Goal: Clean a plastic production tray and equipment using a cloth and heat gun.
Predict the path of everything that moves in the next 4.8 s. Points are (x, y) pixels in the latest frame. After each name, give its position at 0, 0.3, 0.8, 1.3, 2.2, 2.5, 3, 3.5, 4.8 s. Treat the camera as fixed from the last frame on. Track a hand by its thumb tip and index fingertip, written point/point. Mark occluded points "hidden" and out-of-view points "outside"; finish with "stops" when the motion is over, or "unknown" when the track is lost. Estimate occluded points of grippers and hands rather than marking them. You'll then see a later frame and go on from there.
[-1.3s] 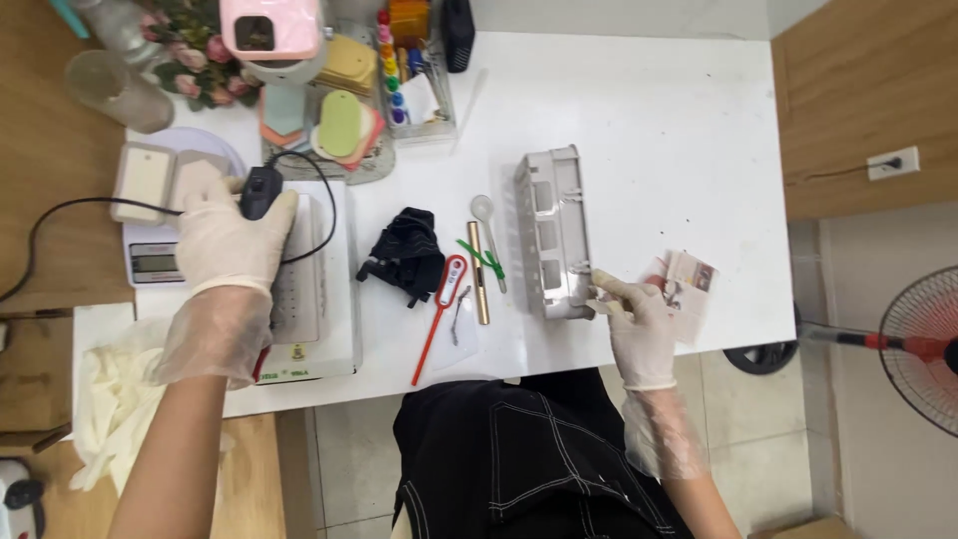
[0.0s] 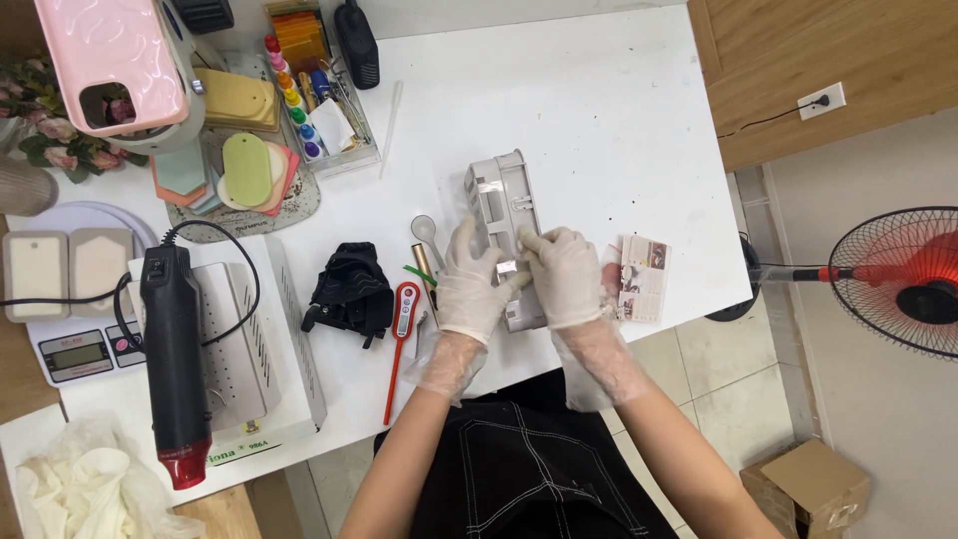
gray slotted plastic tray: (507, 237) (504, 235) (503, 237) (493, 221) (487, 216) (491, 219) (492, 212) (501, 225) (487, 253)
left hand: (529, 280)/(502, 263) (526, 286)/(503, 268) (527, 283)/(502, 267) (513, 270)/(500, 243) (515, 256)/(472, 215) (519, 263)/(497, 239) (520, 263)/(500, 248) (520, 245)/(503, 253) (453, 247)/(454, 248)
right hand: (526, 252)/(525, 237) (520, 228)/(518, 212) (529, 247)/(528, 237) (495, 200)/(503, 190) (465, 181)/(464, 166) (494, 214)/(494, 197) (519, 212)/(514, 199) (537, 284)/(529, 266) (532, 374)/(535, 357)

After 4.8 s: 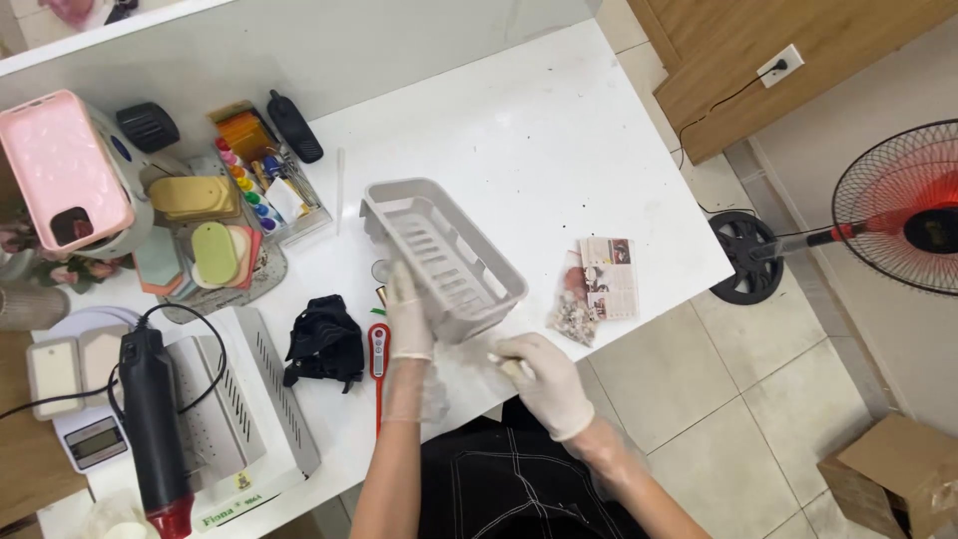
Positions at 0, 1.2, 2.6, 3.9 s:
gray slotted plastic tray: (443, 259) (501, 312) (480, 282) (470, 290)
left hand: (407, 259)/(416, 263) (467, 318)/(474, 311) (490, 285)/(475, 327) (419, 308)/(434, 287)
right hand: (501, 359)/(499, 341) (555, 336)/(545, 334) (521, 338)/(510, 327) (578, 261)/(558, 255)

